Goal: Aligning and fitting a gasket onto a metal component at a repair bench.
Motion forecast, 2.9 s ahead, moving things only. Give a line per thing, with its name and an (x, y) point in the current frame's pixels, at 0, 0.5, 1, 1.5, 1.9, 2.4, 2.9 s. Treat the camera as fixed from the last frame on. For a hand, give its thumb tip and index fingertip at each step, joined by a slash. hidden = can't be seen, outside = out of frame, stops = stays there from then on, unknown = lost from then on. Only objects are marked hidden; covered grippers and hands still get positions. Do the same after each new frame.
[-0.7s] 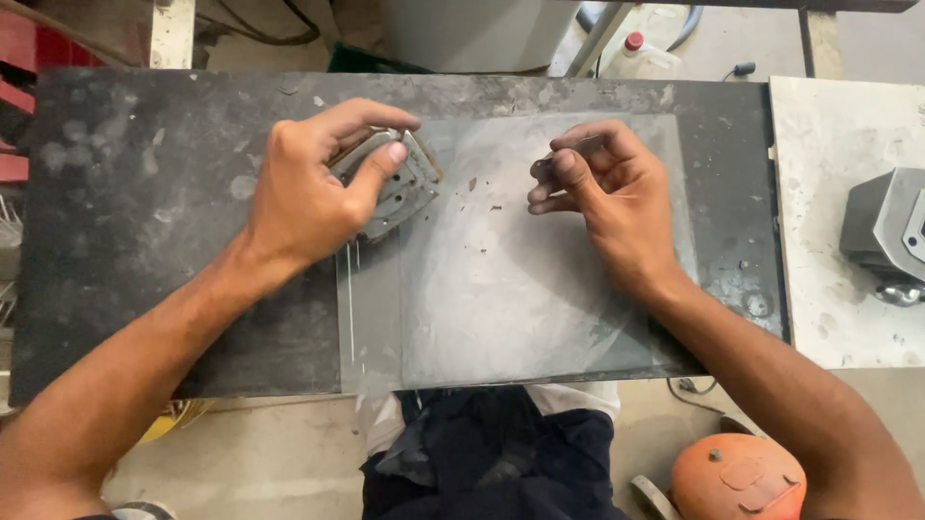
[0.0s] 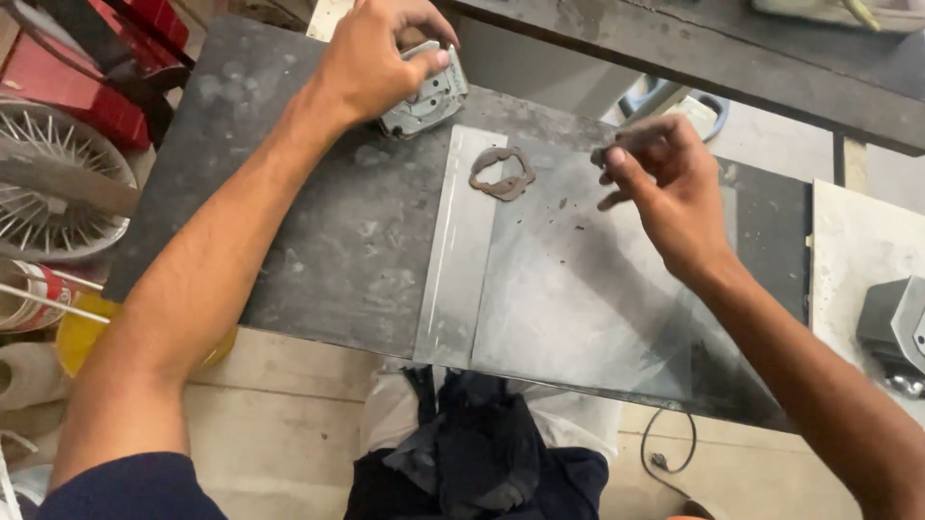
silver metal component with holes: (425, 92) (416, 94) (400, 103) stops
thin dark metal blade: (624, 146) (467, 44) (451, 62) stops
left hand: (443, 59)/(450, 50) (437, 58)/(445, 45) (415, 59)/(418, 55) stops
right hand: (610, 153)/(626, 146) (454, 57)/(484, 11) (440, 74)/(466, 44) (441, 75)/(463, 45) (439, 73)/(466, 46) (437, 81)/(466, 59) (435, 76)/(457, 46)

